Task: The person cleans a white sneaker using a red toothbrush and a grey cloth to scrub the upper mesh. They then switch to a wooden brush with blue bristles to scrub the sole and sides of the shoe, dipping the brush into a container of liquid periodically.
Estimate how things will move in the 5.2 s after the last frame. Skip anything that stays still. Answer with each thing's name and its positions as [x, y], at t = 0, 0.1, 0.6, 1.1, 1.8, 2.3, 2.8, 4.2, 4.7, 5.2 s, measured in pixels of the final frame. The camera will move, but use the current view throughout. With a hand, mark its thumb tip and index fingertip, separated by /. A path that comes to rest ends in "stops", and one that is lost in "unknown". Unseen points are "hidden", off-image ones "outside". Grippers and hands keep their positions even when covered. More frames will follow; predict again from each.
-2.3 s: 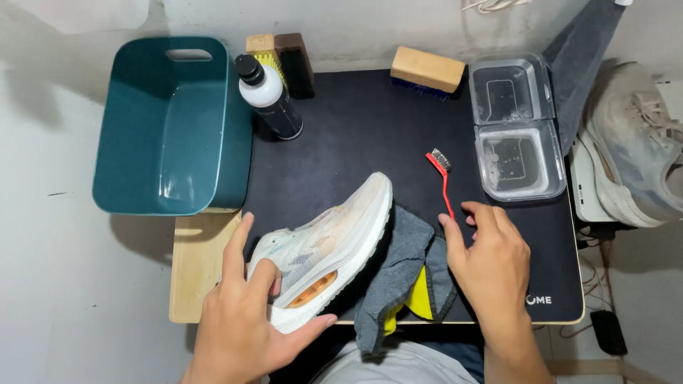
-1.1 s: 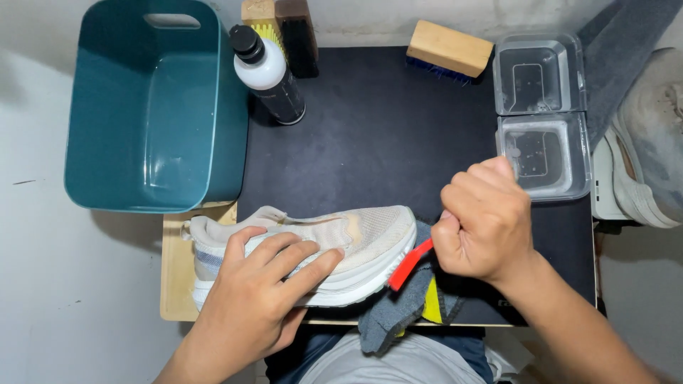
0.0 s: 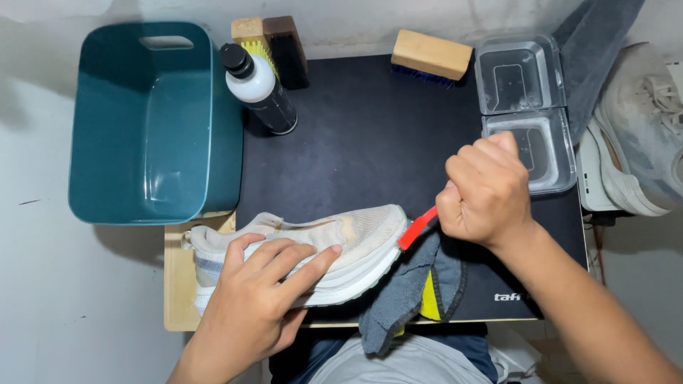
red toothbrush-style brush: [430, 217] [408, 255] [416, 234] [454, 169] [565, 165] [555, 181] [552, 191] [437, 225] [406, 264] [434, 223]
right hand: [461, 180]/[470, 196] [438, 214]/[450, 232] [443, 196]/[456, 213] [485, 191]/[478, 173] [592, 194]/[580, 170] [579, 204]/[570, 191] [567, 215]/[567, 206] [468, 183]/[487, 217] [423, 216]/[444, 241] [459, 179]/[480, 214]

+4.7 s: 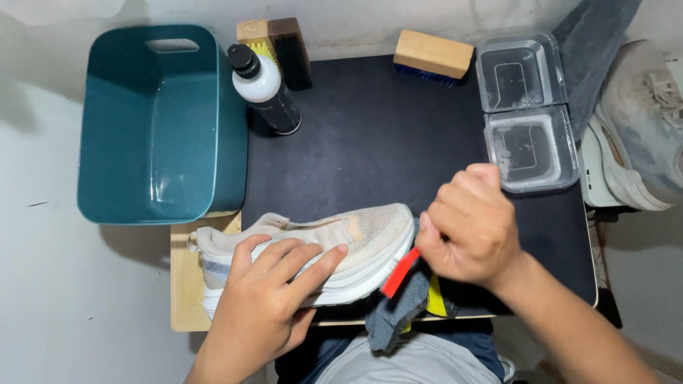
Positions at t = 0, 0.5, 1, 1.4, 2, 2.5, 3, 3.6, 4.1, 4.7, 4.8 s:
red toothbrush-style brush: [411, 258] [437, 218] [417, 254] [429, 220] [408, 258] [472, 212] [413, 259] [415, 247] [407, 254] [403, 262] [409, 244]
right hand: [427, 210]/[448, 235] [461, 174]/[482, 208] [435, 213]/[457, 236] [451, 180]/[471, 209] [428, 226]/[451, 250] [494, 203]/[508, 226] [438, 217]/[460, 246] [438, 199]/[459, 225] [427, 212]/[443, 229] [426, 226]/[438, 239] [434, 209]/[452, 231]

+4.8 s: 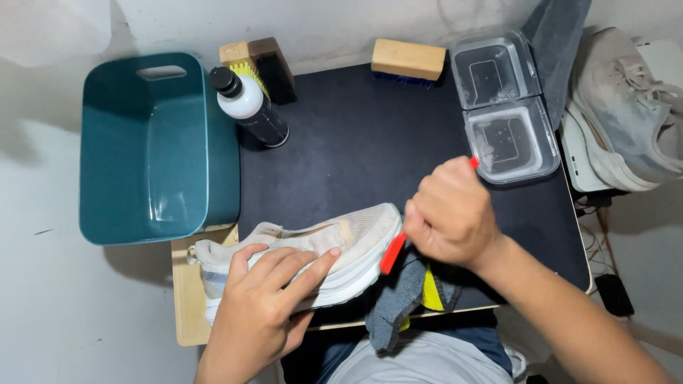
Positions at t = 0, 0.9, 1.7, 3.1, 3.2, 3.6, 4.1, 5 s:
white sneaker with blue and orange sole: [304, 258] [306, 262] [300, 266] [306, 321] [307, 326] [318, 347] [393, 277] [396, 272]
red toothbrush-style brush: [400, 241] [509, 232] [519, 252] stops
grey and yellow cloth: [411, 290] [411, 290] [386, 287] [409, 297] [422, 254] [409, 188] [362, 179] [362, 179]
left hand: [305, 306]/[334, 252] [305, 309]/[333, 258] [302, 312]/[329, 260] [297, 366]/[304, 328] [288, 366]/[298, 339] outside/[282, 371] outside/[295, 278] outside
right hand: [409, 203]/[430, 222] [497, 248]/[508, 253] [397, 298]/[404, 301] [396, 297]/[398, 258] [407, 263]/[420, 230] [412, 206]/[418, 167] [427, 300]/[398, 269] [441, 241]/[370, 214]

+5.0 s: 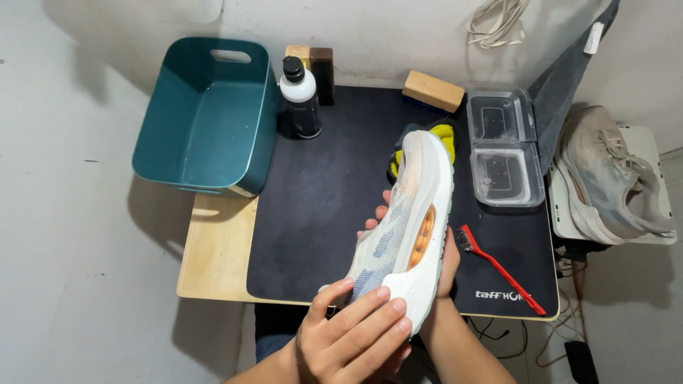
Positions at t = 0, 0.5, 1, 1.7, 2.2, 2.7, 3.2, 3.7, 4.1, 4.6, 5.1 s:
white sneaker with blue and orange sole: [406, 235] [406, 230] [405, 223] [415, 181] [413, 182] [392, 184] [372, 214] [365, 216] [307, 232] [305, 244] [308, 235]
grey and yellow cloth: [440, 139] [440, 139] [440, 139] [440, 139] [440, 139] [440, 139] [440, 139] [440, 139] [440, 139] [410, 162] [366, 105]
left hand: [407, 350]/[407, 323] [387, 346]/[404, 304] [399, 341]/[394, 322] [395, 282]/[395, 259] [381, 275]/[380, 245] [376, 251]/[328, 181] [337, 243]/[315, 204] [328, 244]/[310, 209] [260, 269]/[252, 232] [262, 278]/[252, 239] [264, 263]/[257, 228]
right hand: [444, 222]/[388, 194] [451, 222]/[397, 195] [440, 209]/[387, 186] [458, 186]/[408, 146] [453, 171]/[416, 149] [430, 191]/[417, 160] [287, 323]/[286, 298] [290, 314]/[295, 316] [432, 252]/[439, 234] [411, 178]/[412, 160] [399, 148]/[400, 109]

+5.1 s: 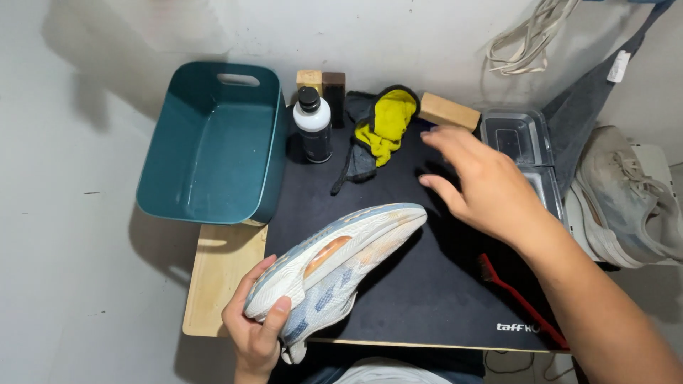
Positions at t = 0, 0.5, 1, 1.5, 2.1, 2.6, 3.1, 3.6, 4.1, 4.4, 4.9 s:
white sneaker with blue and orange sole: [329, 269] [362, 247] [348, 287] [354, 285] [359, 282] [360, 282] [357, 282] [358, 282] [358, 282] [362, 285] [342, 268]
red toothbrush-style brush: [518, 299] [517, 295] [418, 201] [345, 190] stops
left hand: [284, 302]/[274, 261] [317, 270]/[306, 234] [300, 319]/[292, 265] [309, 321]/[296, 264] [317, 311]/[302, 260] [317, 313]/[303, 260] [314, 314]/[300, 262] [316, 316]/[302, 262] [315, 314]/[301, 262] [317, 319]/[306, 264] [275, 292]/[293, 260]
right hand: [425, 179]/[426, 138] [529, 310]/[535, 310] [433, 213]/[439, 210] [418, 159]/[413, 153] [511, 251]/[509, 242] [510, 244]/[511, 246] [506, 245]/[502, 244] [515, 257]/[503, 245] [531, 242]/[535, 240] [474, 171]/[474, 165] [315, 65]/[313, 60]

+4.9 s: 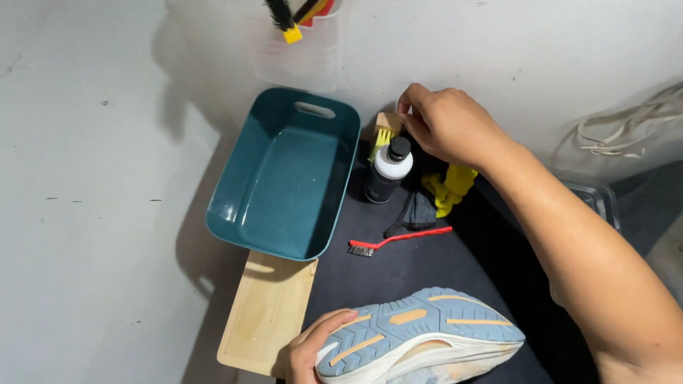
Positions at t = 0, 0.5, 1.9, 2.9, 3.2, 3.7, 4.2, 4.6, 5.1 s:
white sneaker with blue and orange sole: [416, 339] [418, 337] [484, 308] [468, 302] [467, 319] [484, 330] [522, 345] [564, 354] [587, 364]
wooden brush with blue bristles: [531, 184] [531, 184] [531, 184] [531, 184] [531, 184] [516, 172] [667, 268] [609, 275] [634, 285]
left hand: [345, 355]/[357, 316] [375, 373]/[362, 311] [452, 337]/[421, 272] [444, 370]/[406, 276] [439, 377]/[401, 294] [468, 381]/[408, 283] outside/[469, 281] outside/[520, 280] outside/[549, 281]

